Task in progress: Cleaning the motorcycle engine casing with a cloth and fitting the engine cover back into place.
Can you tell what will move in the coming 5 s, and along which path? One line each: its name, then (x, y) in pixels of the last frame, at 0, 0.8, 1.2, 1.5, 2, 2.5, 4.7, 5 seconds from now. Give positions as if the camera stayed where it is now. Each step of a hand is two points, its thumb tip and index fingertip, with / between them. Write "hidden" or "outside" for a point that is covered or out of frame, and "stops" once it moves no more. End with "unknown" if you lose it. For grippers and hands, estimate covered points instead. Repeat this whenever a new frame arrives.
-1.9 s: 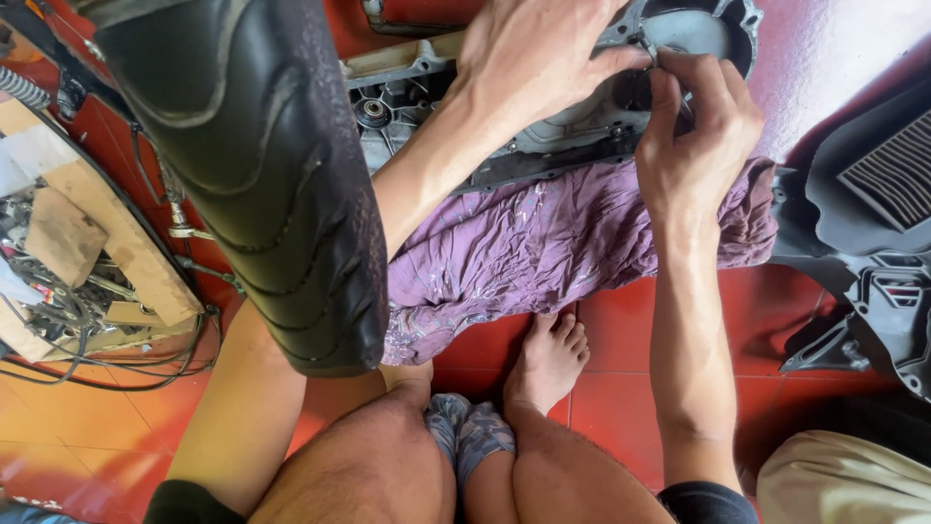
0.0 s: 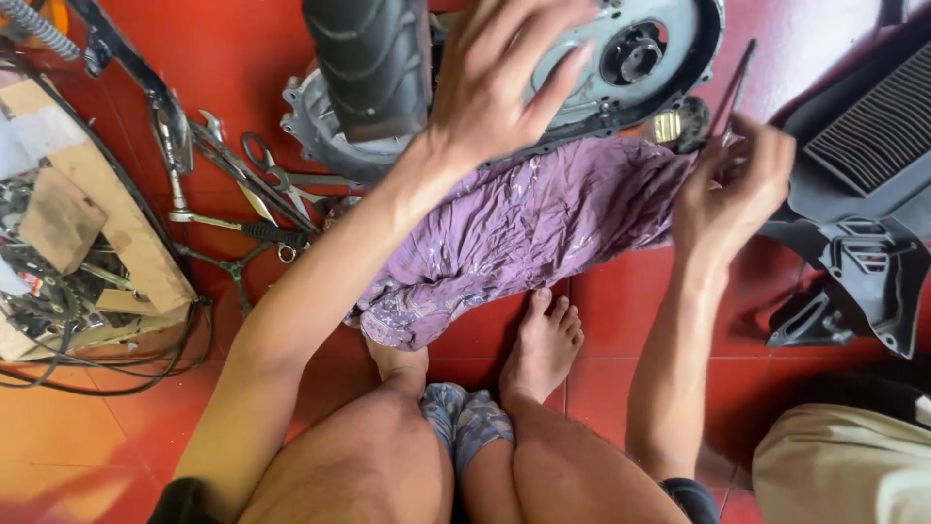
purple cloth: (509, 230) (521, 235) (514, 238) (504, 246) (489, 253) (456, 237) (461, 241) (462, 243)
metal screwdriver: (735, 96) (711, 109) stops
left hand: (587, 44)/(589, 17) (517, 252)/(522, 248) (517, 271)/(520, 271) (512, 326)/(513, 321) (516, 341)/(520, 334) (512, 334)/(512, 332) (486, 86)/(455, 50) (481, 82)/(461, 61)
right hand: (731, 147)/(730, 118) (657, 225)/(711, 216) (665, 246)/(680, 246) (619, 236)/(664, 209) (601, 235)/(585, 210) (502, 184)/(484, 137) (529, 188)/(480, 132) (505, 163)/(483, 169)

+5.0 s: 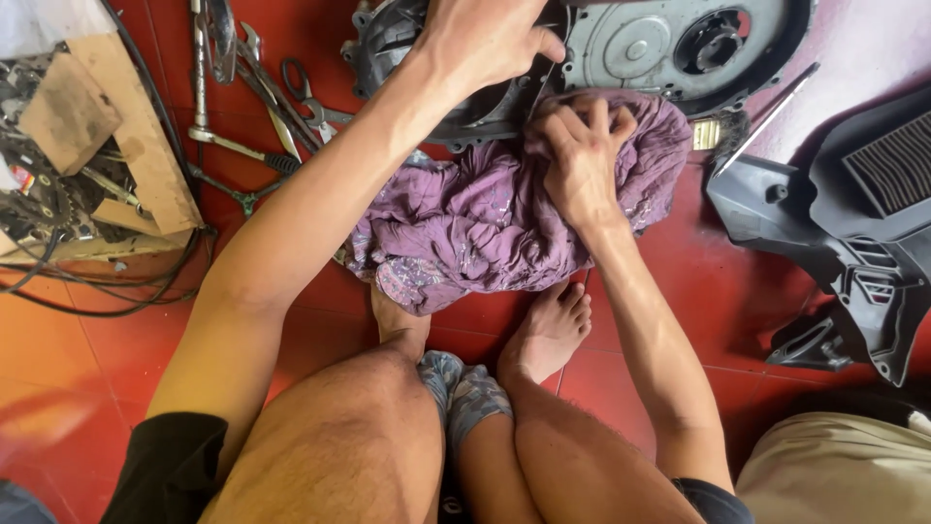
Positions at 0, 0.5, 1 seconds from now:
right hand: (562, 135)/(541, 137) (646, 180)/(671, 172) (554, 141)/(546, 115)

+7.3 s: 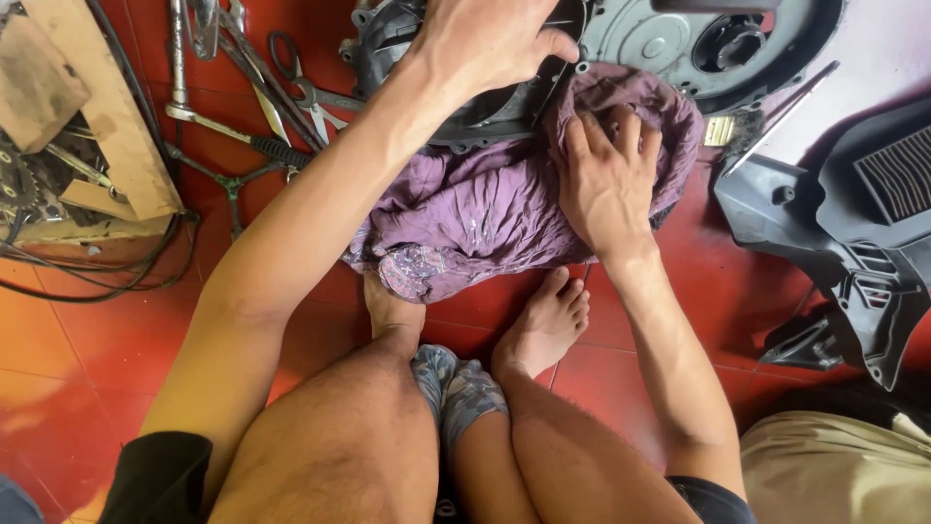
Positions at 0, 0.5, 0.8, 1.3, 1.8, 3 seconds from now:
right hand: (595, 160)/(576, 112) (557, 168)/(547, 149) (499, 158)/(532, 107) (526, 179)/(513, 136) (556, 171)/(557, 161) (552, 188)/(521, 136)

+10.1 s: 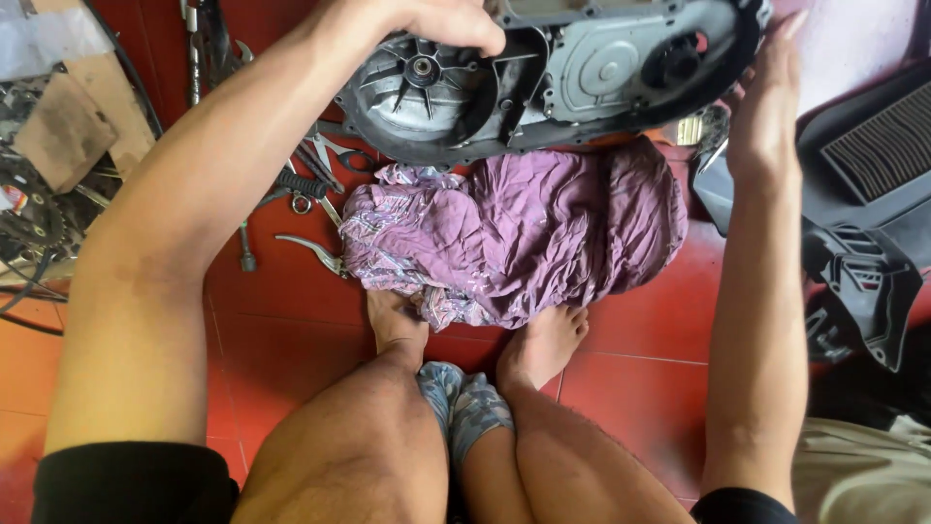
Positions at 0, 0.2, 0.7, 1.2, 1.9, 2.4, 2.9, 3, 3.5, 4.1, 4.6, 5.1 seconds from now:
silver engine cover with kick-start lever: (550, 76) (558, 75) (561, 59) (561, 120) (541, 124) (512, 110) (516, 51) (531, 44) (520, 7) outside outside outside
left hand: (491, 52)/(461, 45) (495, 64)/(484, 47) (499, 91)/(501, 18) (491, 166)/(525, 111) (408, 31)/(445, 72) (456, 68)/(496, 80) (559, 208)/(522, 184) (556, 224)/(523, 186) (488, 108)/(479, 101) (464, 125)/(457, 120) (447, 102)/(456, 87) (444, 102)/(452, 75)
right hand: (802, 21)/outside (810, 51)/(780, 4) (820, 54)/(771, 34) (765, 94)/(747, 75) (761, 109)/(749, 112) (727, 76)/(713, 44) (756, 57)/(726, 58) (778, 33)/(747, 37) outside (727, 8)/outside (655, 7)/outside outside

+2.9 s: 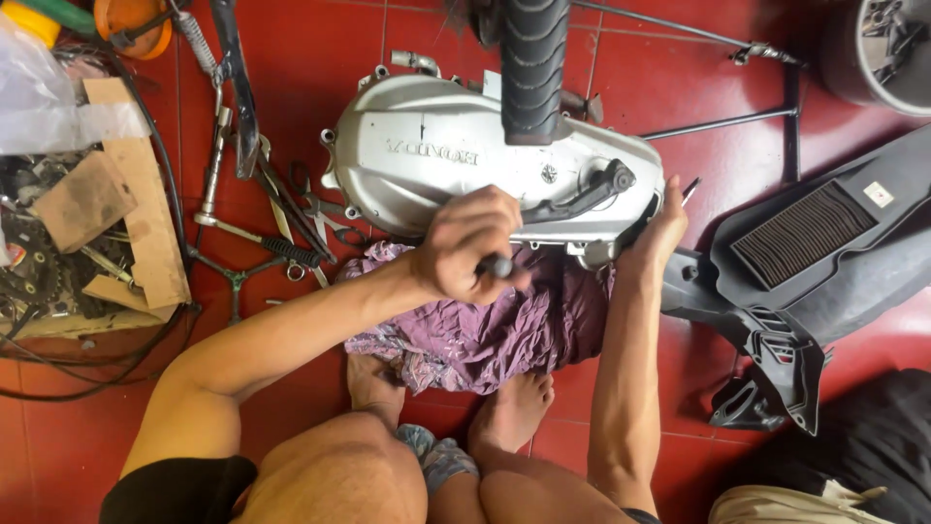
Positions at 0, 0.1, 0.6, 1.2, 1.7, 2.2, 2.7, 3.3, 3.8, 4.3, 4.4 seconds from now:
silver engine cover with kick-start lever: (495, 163) (506, 159) (497, 132) (494, 127) (498, 128) (498, 125) (502, 129) (500, 129) (495, 132) stops
left hand: (527, 285)/(499, 264) (525, 297)/(499, 266) (473, 207)/(466, 200) (453, 217)/(447, 211) (439, 197)/(446, 186) (437, 197)/(444, 177) (437, 203)/(448, 180) (349, 194)/(352, 133) (404, 110)/(394, 76) (394, 113)/(390, 78) (393, 113)/(389, 78)
right hand: (674, 177)/(654, 175) (686, 162)/(667, 161) (665, 114)/(664, 113) (650, 142)/(670, 115) (596, 141)/(608, 93) (643, 124)/(670, 72) (658, 116)/(684, 60) (656, 138)/(696, 112) (641, 131)/(654, 116) (624, 132)/(647, 126) (623, 130)/(648, 125)

